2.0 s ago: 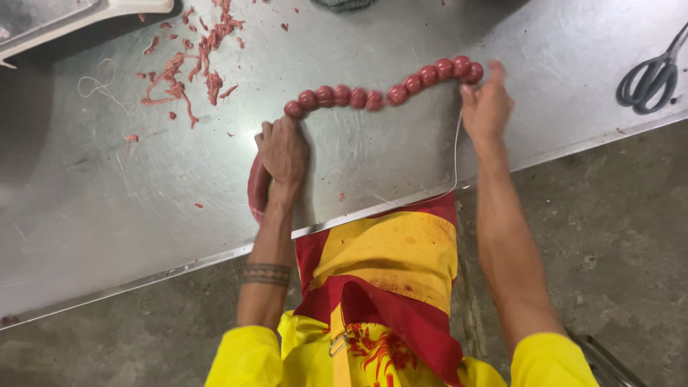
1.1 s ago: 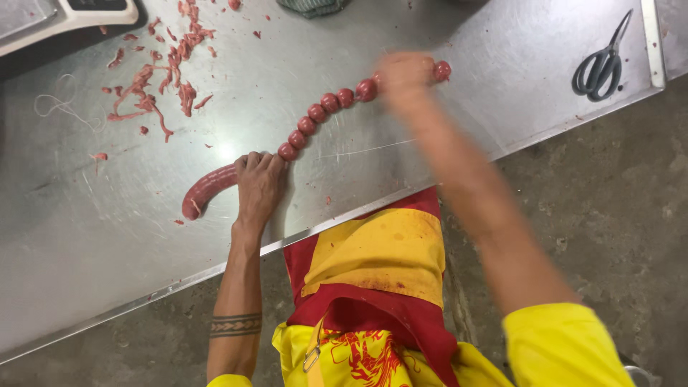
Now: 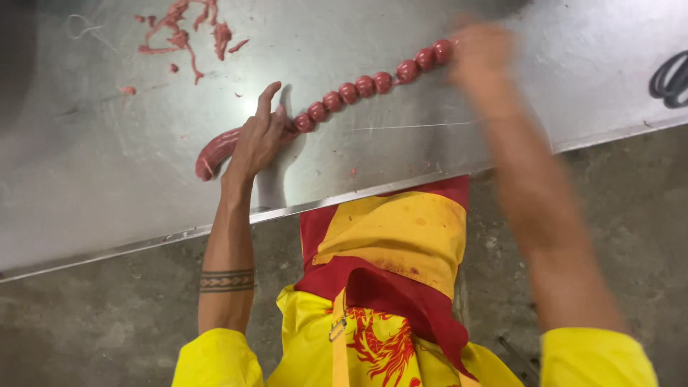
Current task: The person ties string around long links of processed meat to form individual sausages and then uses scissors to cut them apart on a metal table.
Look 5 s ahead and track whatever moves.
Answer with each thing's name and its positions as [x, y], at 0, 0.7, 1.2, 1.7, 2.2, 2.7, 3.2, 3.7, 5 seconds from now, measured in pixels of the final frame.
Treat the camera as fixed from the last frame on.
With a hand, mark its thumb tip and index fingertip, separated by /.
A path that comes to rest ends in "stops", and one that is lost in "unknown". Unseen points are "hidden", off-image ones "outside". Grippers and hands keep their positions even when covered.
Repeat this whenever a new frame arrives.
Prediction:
chain of round sausage links: [383, 83] [385, 76] [380, 83] [370, 81] [370, 81] [354, 79] [406, 49] [371, 126] hidden
long red sausage: [229, 143] [272, 127] [239, 154] [228, 171] [273, 137] [252, 175] stops
dark-handled scissors: [673, 77] [673, 77] [673, 77] [633, 82] [322, 164] [422, 127] [647, 103] [673, 29] [673, 29]
white tying string: [414, 126] [469, 276] [526, 173] [457, 136] [418, 134] [418, 134] [418, 134] [501, 145] [424, 166]
left hand: [288, 114]/[277, 83] [292, 88]/[297, 73] [299, 130]/[276, 110] [281, 137]/[266, 120] [278, 137]/[265, 122] [300, 132]/[256, 100] [469, 132]/[499, 111] [384, 128]/[366, 118] [181, 137]/[151, 131]
right hand: [449, 55]/[454, 57] [558, 306]/[549, 294] outside [592, 93]/[604, 90] [327, 164]/[330, 186] [425, 129]/[417, 138] [627, 115]/[655, 123] [569, 140]/[573, 136] [347, 156]/[352, 136]

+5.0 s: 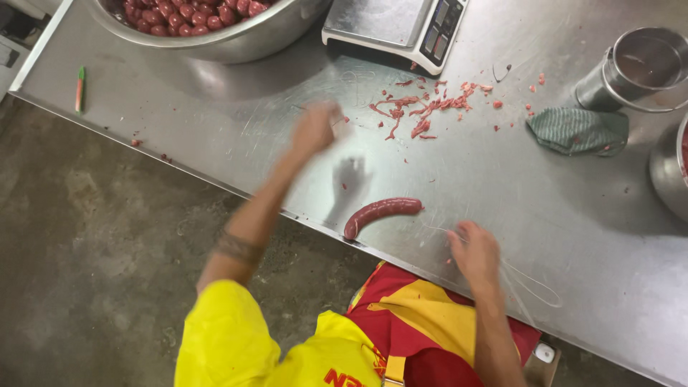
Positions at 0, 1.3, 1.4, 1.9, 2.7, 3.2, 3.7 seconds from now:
long red sausage: [380, 209] [458, 159] [457, 158] [456, 162] [450, 161] [451, 168] [450, 157]
white tying string: [521, 276] [441, 230] [451, 234] [487, 242] [453, 230] [475, 232] [425, 226]
left hand: [340, 145]/[324, 128] [440, 205]/[436, 196] [442, 205]/[438, 201] [423, 196]/[424, 201] [452, 211]/[441, 205] [421, 204]/[422, 206] [429, 207]/[422, 190]
right hand: [450, 234]/[461, 224] [458, 248]/[445, 243] [466, 262]/[452, 257] [536, 284]/[528, 283] [466, 253]/[455, 250] [526, 276]/[513, 273] [433, 239]/[426, 230]

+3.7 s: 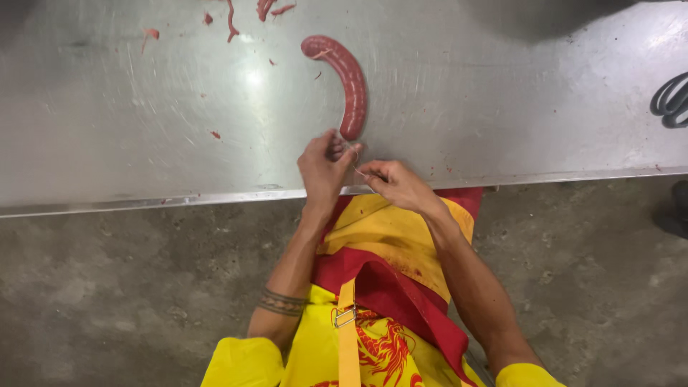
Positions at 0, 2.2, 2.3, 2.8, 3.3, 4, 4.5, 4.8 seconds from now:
long red sausage: [350, 77] [437, 134] [438, 130] [424, 135] [441, 175] [539, 221] [518, 210] [502, 220]
left hand: [353, 148]/[338, 131] outside outside outside [423, 182]/[415, 166] [575, 192]/[571, 180] [554, 194]/[552, 185] [528, 199]/[498, 211]
right hand: [373, 179]/[363, 171] [487, 164]/[491, 165] [486, 159]/[492, 153] [468, 161]/[470, 159] [517, 183]/[514, 180] [622, 237]/[613, 228] [571, 218]/[566, 206] [589, 213]/[587, 211]

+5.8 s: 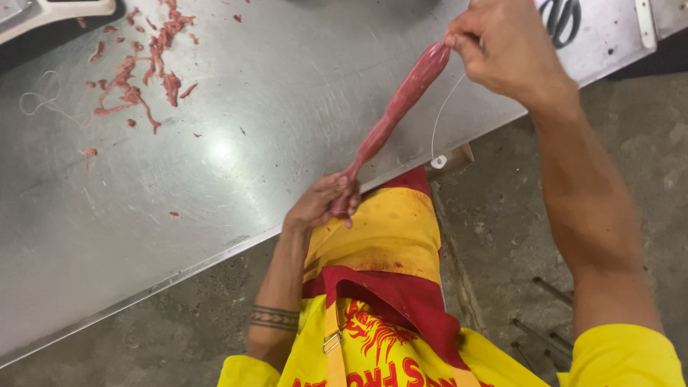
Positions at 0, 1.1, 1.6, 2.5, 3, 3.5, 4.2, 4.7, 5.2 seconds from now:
long red sausage: [389, 120] [356, 118] [311, 141] [304, 146] [285, 117] [306, 112] [310, 120] [314, 115] [294, 97]
white tying string: [439, 113] [451, 131] [445, 138] [397, 143] [433, 138] [407, 98] [428, 188] [395, 134] [435, 168]
left hand: [346, 174]/[350, 192] outside [385, 146]/[370, 111] [347, 144]/[348, 127] [345, 98]/[342, 63] [344, 105]/[331, 62] [338, 120]/[360, 113] [325, 125]/[322, 83] [308, 112]/[307, 87]
right hand: [454, 40]/[455, 37] [516, 143]/[514, 138] [511, 140]/[508, 137] [423, 140]/[424, 91] [513, 191]/[507, 179] [427, 89]/[437, 64] [512, 257]/[506, 248] [394, 99]/[397, 73] [459, 186]/[487, 147]

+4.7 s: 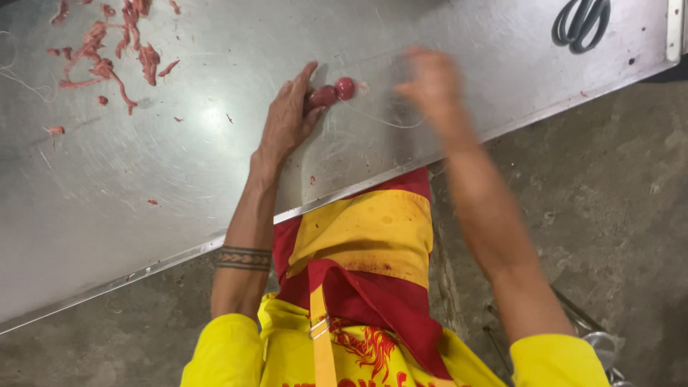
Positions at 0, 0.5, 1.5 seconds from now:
long red sausage: [312, 104] [291, 83] [278, 106]
white tying string: [396, 125] [434, 163] [383, 130]
left hand: [322, 112]/[321, 67] [304, 96]/[304, 69] [295, 108]/[267, 61]
right hand: [398, 86]/[403, 58] [457, 184]/[490, 145] [393, 73]/[400, 33]

